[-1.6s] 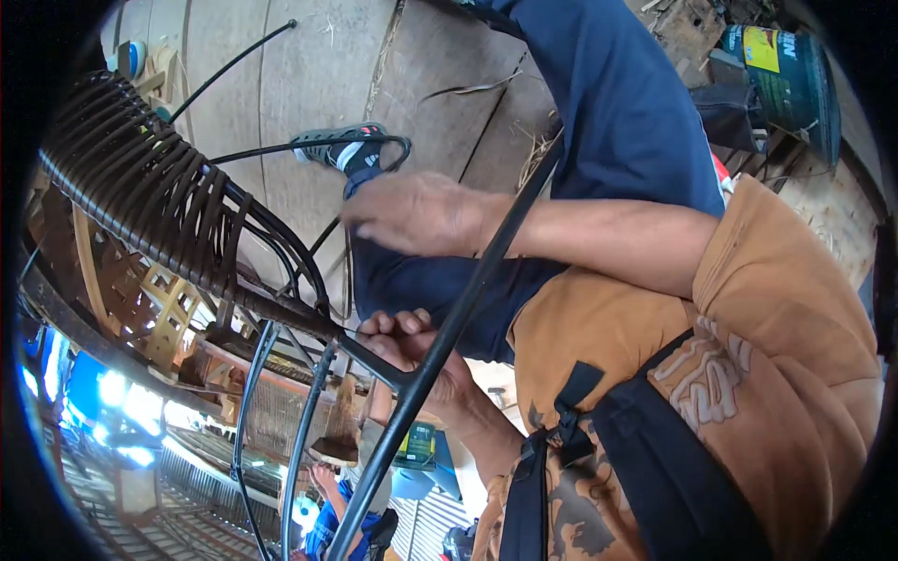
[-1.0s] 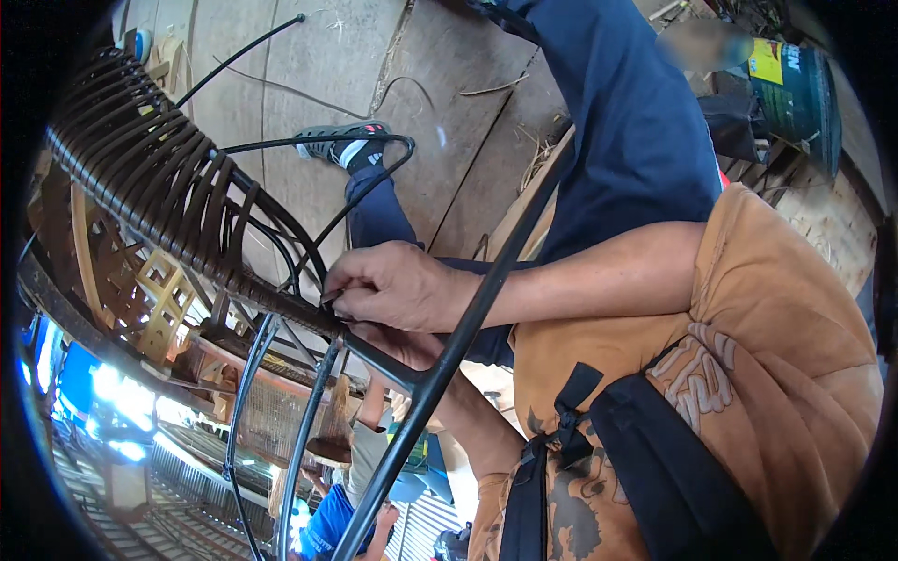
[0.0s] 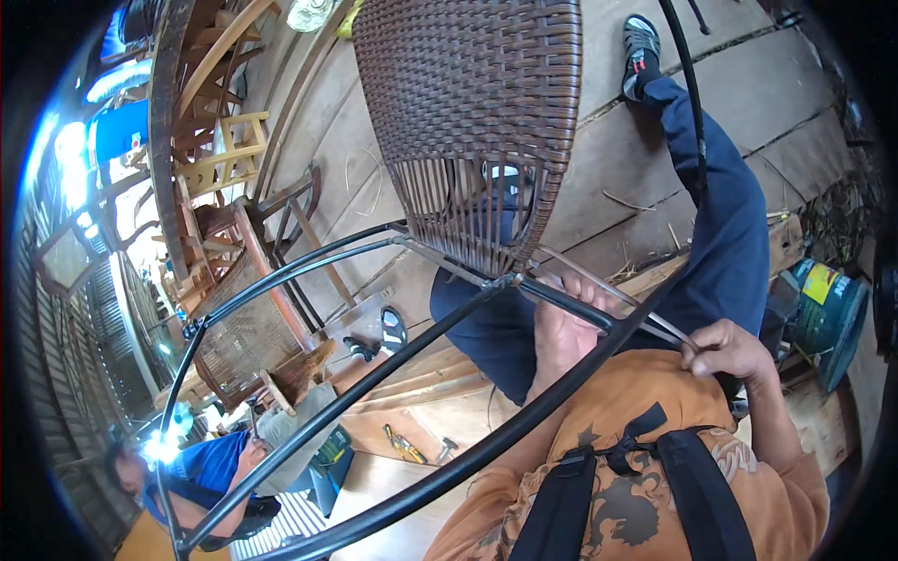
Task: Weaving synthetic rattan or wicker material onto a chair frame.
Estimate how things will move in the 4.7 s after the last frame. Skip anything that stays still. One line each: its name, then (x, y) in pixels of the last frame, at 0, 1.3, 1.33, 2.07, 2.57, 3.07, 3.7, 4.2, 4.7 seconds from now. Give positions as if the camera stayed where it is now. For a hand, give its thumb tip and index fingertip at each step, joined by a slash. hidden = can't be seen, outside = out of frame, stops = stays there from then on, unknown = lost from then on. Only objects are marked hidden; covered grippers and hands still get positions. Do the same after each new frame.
black metal chair frame with brown woven seat: (470, 157) (470, 147) (469, 147) (415, 99) (499, 154) (497, 147) (488, 141) (471, 125) (556, 152)
long brown synthetic rattan strand: (624, 299) (537, 245) (534, 246) (722, 249) (676, 180) (672, 183) (739, 317) (627, 266) (756, 285)
left hand: (543, 287)/(570, 298) (554, 258)/(573, 281) (549, 259)/(568, 282) (506, 251)/(500, 234) (502, 285)/(524, 229) (499, 245)/(521, 215) (504, 240)/(533, 216) (515, 235)/(535, 216) (550, 233)/(572, 230)

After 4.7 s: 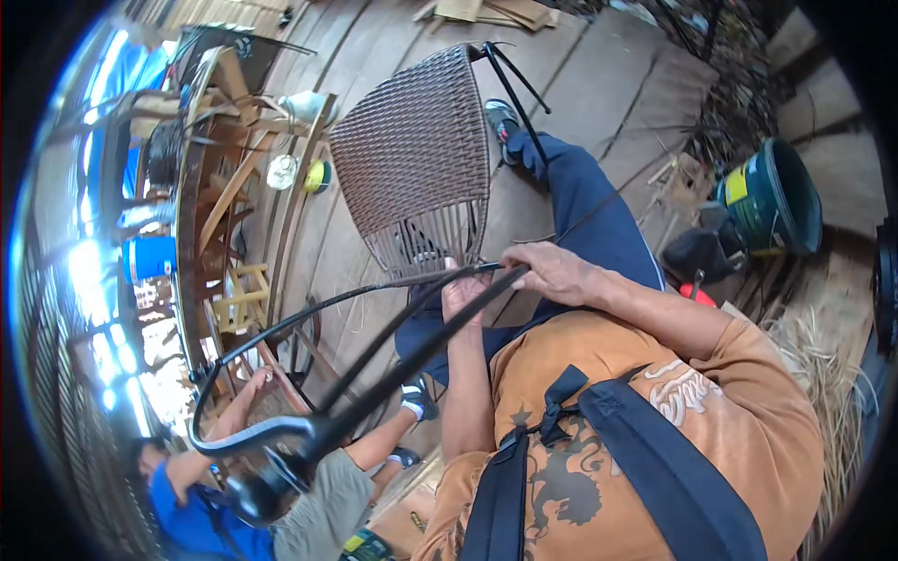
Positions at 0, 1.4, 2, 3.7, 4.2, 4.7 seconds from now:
black metal chair frame with brown woven seat: (428, 208) (440, 225) (429, 222) (437, 221) (435, 222) (424, 224)
long brown synthetic rattan strand: (603, 208) (599, 212) (557, 246) (494, 279) (553, 286) (590, 290)
left hand: (447, 260)/(460, 253) (461, 273)/(475, 268) (460, 277)/(476, 263) (463, 276)/(485, 268) (453, 276)/(477, 271) (465, 284)/(474, 273)
right hand: (519, 284)/(508, 262) (494, 285)/(517, 286) (475, 272)/(483, 272) (524, 278)/(513, 302) unknown

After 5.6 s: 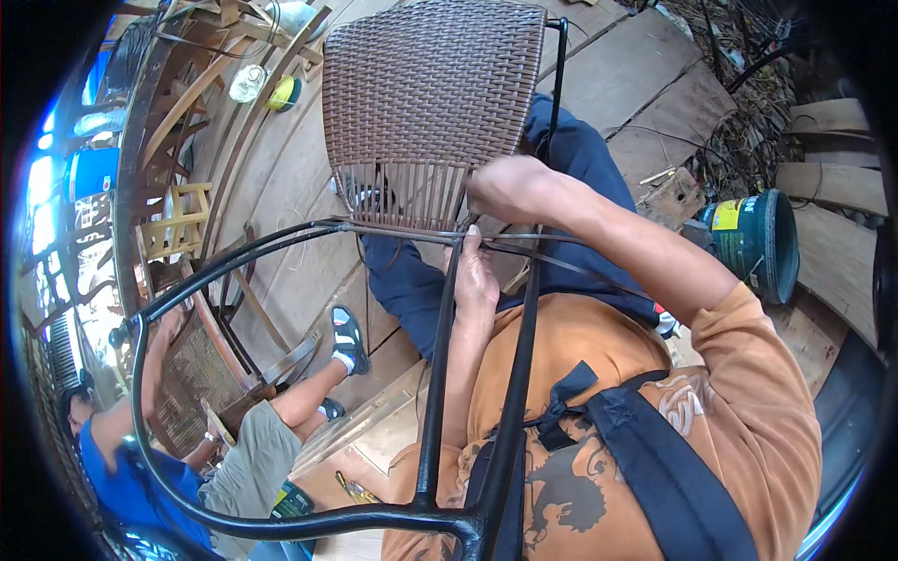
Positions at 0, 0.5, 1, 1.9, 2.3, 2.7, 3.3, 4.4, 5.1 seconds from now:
long brown synthetic rattan strand: (561, 264) (453, 241) (554, 268) (596, 231) (603, 223) (484, 224) (626, 240) (617, 253) (617, 251)
left hand: (476, 227)/(468, 219) (464, 241)/(464, 229) (465, 249)/(463, 234) (468, 234)/(468, 229) (469, 241)/(470, 230) (459, 240)/(472, 229) (467, 234)/(475, 228) (467, 251)/(472, 245) (489, 261)/(485, 259)
right hand: (480, 202)/(488, 199) (394, 235)/(395, 226) (458, 84)/(460, 82) (483, 226)/(495, 223) (491, 227)/(495, 225) (506, 224)/(509, 224) (505, 237)/(509, 241) (474, 258)/(479, 254) (472, 269)/(485, 265)

